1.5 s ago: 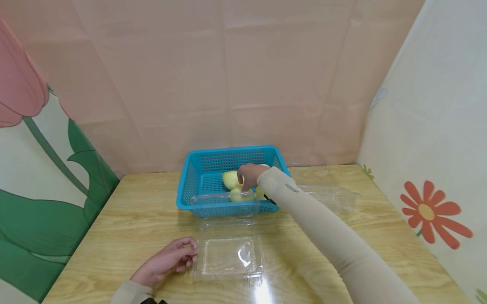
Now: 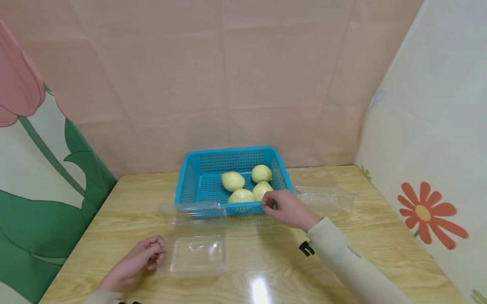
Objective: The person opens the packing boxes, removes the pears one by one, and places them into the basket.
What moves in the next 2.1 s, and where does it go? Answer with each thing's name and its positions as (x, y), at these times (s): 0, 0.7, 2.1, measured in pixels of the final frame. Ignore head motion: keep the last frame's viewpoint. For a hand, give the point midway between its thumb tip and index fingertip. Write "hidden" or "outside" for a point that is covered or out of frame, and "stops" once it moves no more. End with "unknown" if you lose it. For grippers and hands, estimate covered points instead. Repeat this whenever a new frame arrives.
clear plastic clamshell box: (195, 241) (163, 243) (142, 238)
left hand: (173, 247) (144, 245) (119, 238)
right hand: (272, 209) (279, 221) (282, 231)

